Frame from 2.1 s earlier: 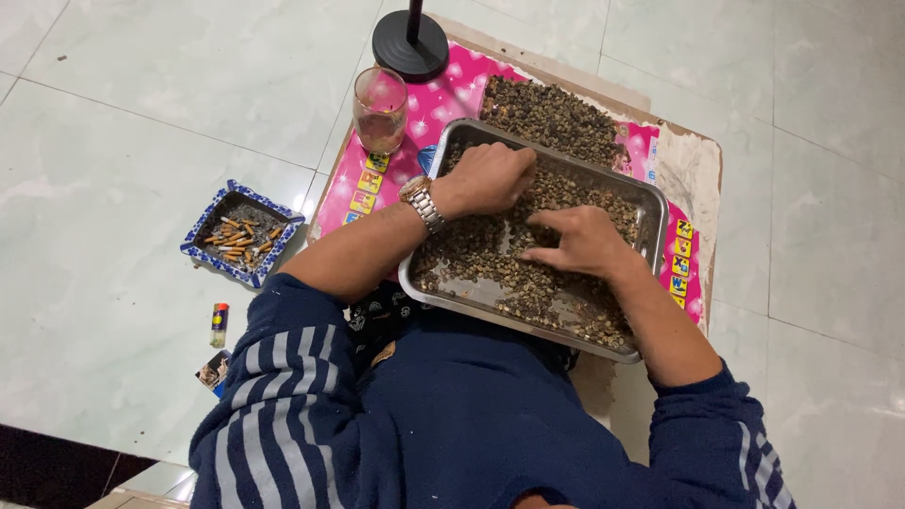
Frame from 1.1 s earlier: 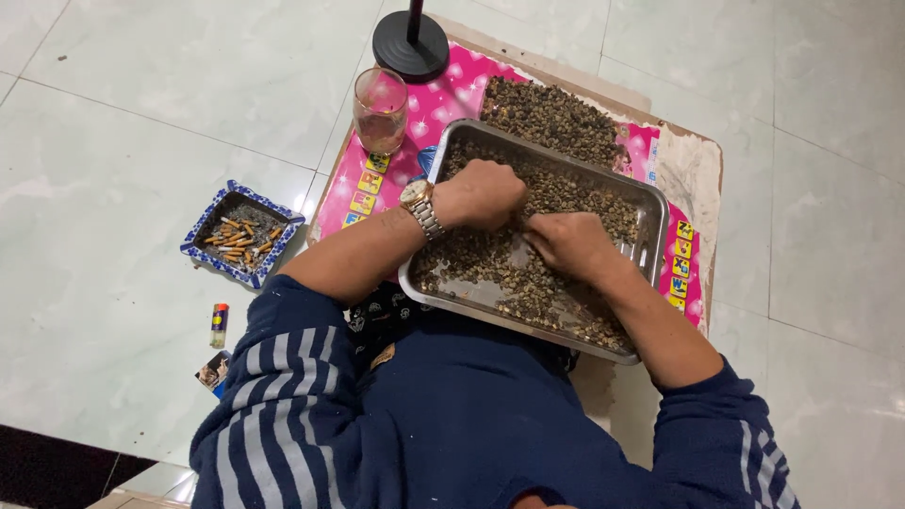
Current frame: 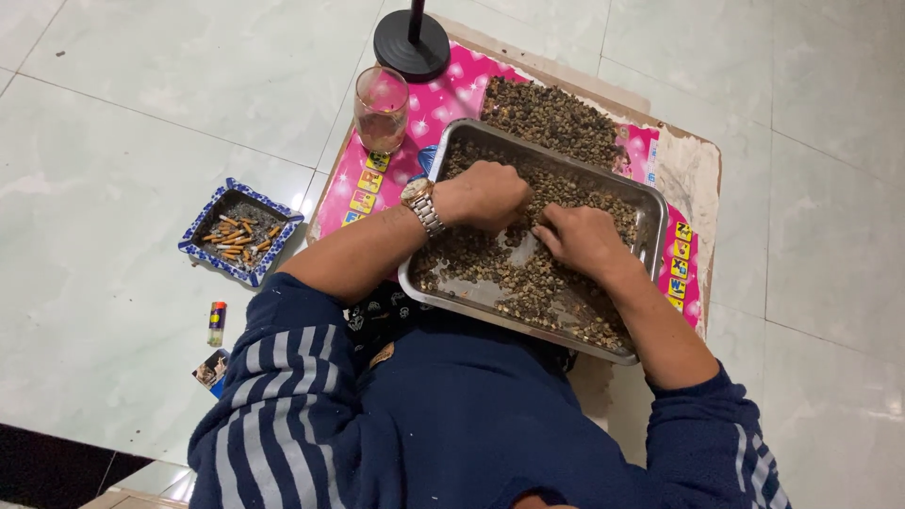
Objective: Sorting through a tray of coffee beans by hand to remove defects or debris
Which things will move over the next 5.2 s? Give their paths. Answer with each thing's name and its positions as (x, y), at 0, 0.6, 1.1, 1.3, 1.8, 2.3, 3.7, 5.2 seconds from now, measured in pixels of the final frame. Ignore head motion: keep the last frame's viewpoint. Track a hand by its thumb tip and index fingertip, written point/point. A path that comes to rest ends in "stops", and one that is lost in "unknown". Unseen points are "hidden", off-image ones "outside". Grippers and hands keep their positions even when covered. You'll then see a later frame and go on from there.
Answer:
left hand: (510, 208)/(501, 209) (530, 180)/(524, 184) (520, 193)/(508, 195) (516, 213)/(507, 203) (520, 210)/(506, 212) (528, 204)/(520, 210) (538, 180)/(550, 178) (505, 207)/(502, 214)
right hand: (540, 231)/(551, 223) (535, 229)/(544, 210) (539, 229)/(547, 227) (541, 222)/(551, 218) (548, 211)/(552, 209) (579, 194)/(567, 201) (542, 222)/(547, 217) (551, 208)/(557, 206)

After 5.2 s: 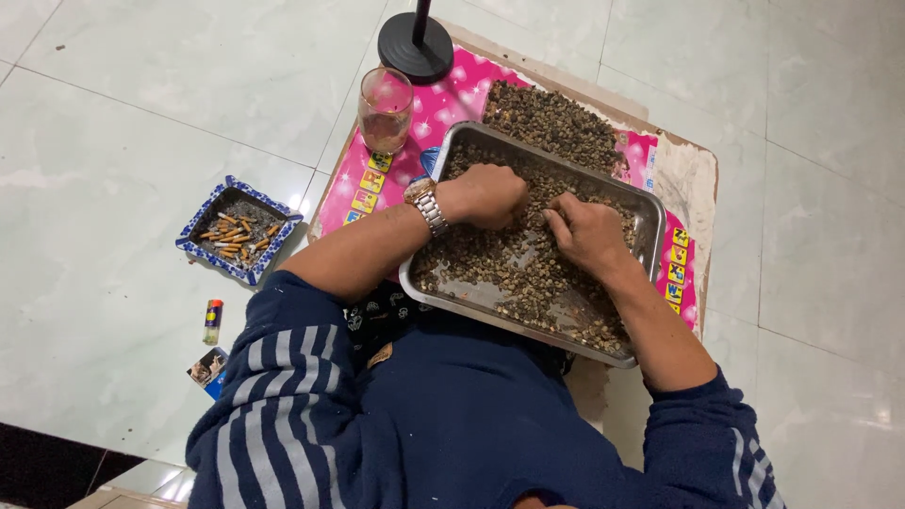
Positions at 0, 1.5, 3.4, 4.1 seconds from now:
loose green-brown coffee beans: (518, 247) (519, 247) (525, 283) (521, 278)
left hand: (506, 210)/(502, 217) (544, 176)/(518, 196) (547, 137)/(536, 167) (495, 261)/(492, 232)

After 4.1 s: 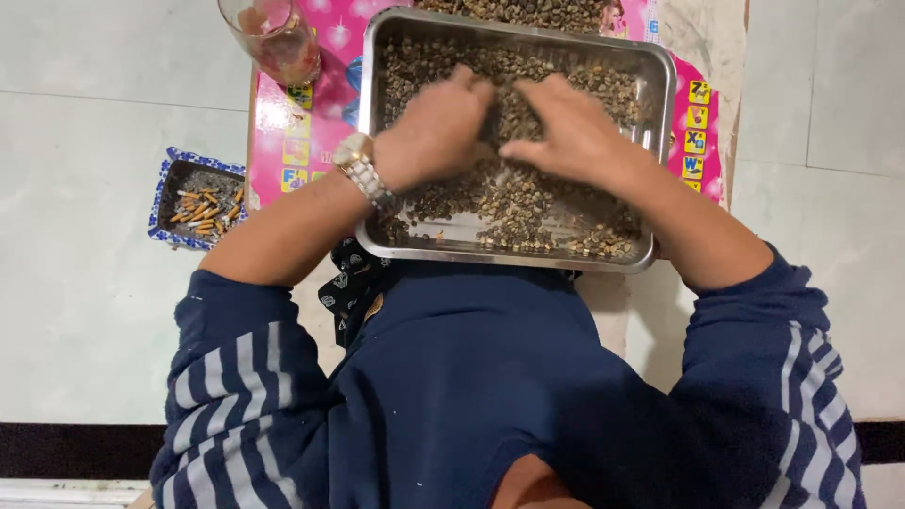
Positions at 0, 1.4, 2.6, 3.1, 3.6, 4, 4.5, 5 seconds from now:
loose green-brown coffee beans: (509, 163) (509, 141) stops
left hand: (481, 145)/(471, 108) (478, 96)/(476, 88) (487, 99)/(487, 100) (496, 86)/(494, 93) (498, 82)/(501, 79) (491, 74)/(505, 73) (495, 72)/(495, 75) (486, 116)/(487, 108)
right hand: (511, 144)/(516, 89) (535, 102)/(540, 66) (529, 89)/(531, 88) (534, 91)/(526, 83) (520, 107)/(519, 89) (516, 106)/(522, 79) (522, 98)/(527, 78) (521, 99)/(529, 77)

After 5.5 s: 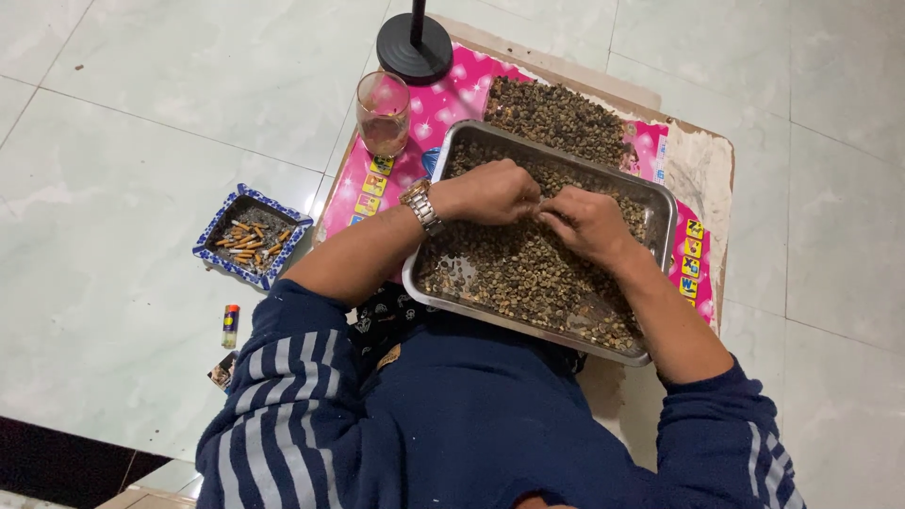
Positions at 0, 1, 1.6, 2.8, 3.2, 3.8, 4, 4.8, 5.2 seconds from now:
left hand: (534, 209)/(533, 213) (515, 232)/(507, 233) (526, 227)/(524, 227) (611, 132)/(594, 138) (502, 222)/(498, 209) (506, 203)/(509, 207) (525, 159)/(528, 171) (522, 215)/(520, 212) (532, 181)/(526, 191)
right hand: (543, 216)/(546, 211) (556, 206)/(550, 201) (557, 201)/(550, 194) (551, 216)/(547, 207) (554, 207)/(547, 200) (552, 202)/(545, 201) (552, 203)/(546, 202) (543, 218)/(544, 206) (545, 203)/(548, 200)

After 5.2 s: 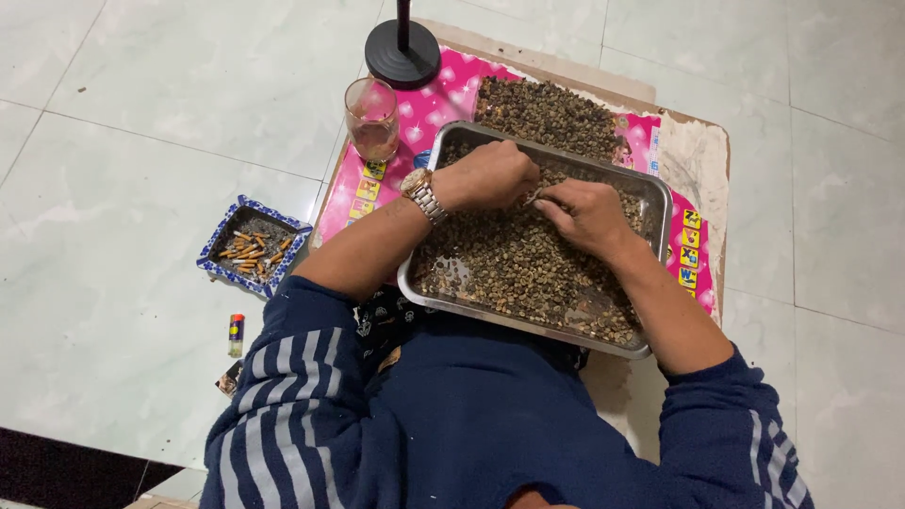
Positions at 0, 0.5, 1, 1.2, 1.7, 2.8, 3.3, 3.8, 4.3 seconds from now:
left hand: (527, 181)/(521, 191) (537, 189)/(536, 190) (541, 193)/(544, 193) (544, 188)/(551, 193) (555, 182)/(562, 182) (355, 389)/(339, 399) (380, 340)/(374, 357) (353, 309)/(351, 324) (347, 324)/(352, 336)
right hand: (541, 202)/(544, 199) (545, 199)/(558, 206) (556, 188)/(565, 216) (558, 183)/(558, 209) (567, 175)/(560, 193) (606, 433)/(625, 443) (563, 401)/(556, 409) stops

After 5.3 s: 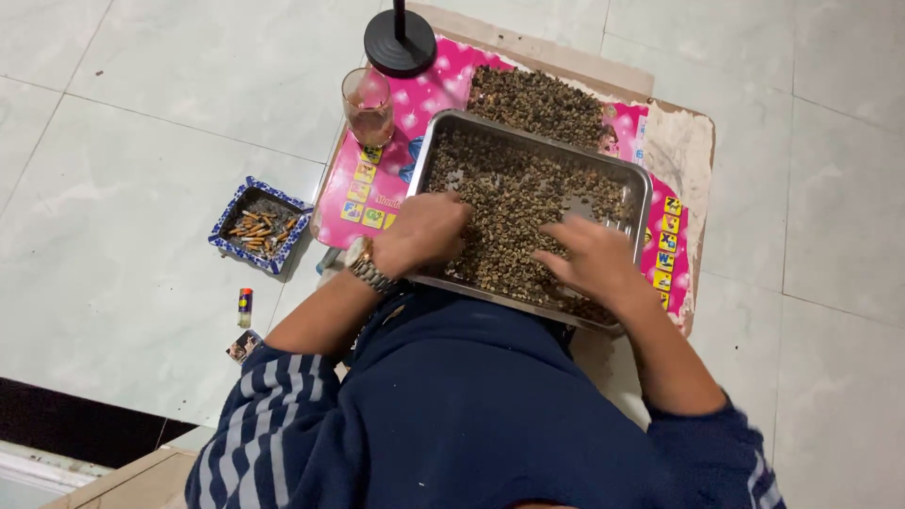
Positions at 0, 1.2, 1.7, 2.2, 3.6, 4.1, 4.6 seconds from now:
left hand: (456, 245)/(457, 223) (501, 174)/(501, 178) (497, 194)/(500, 190) (504, 185)/(501, 189) (491, 203)/(485, 203) (504, 179)/(501, 184) (516, 175)/(515, 178)
right hand: (540, 251)/(547, 229) (523, 199)/(521, 199) (535, 195)/(520, 193) (550, 195)/(530, 188) (525, 217)/(529, 202) (533, 195)/(532, 193) (532, 192)/(535, 196)

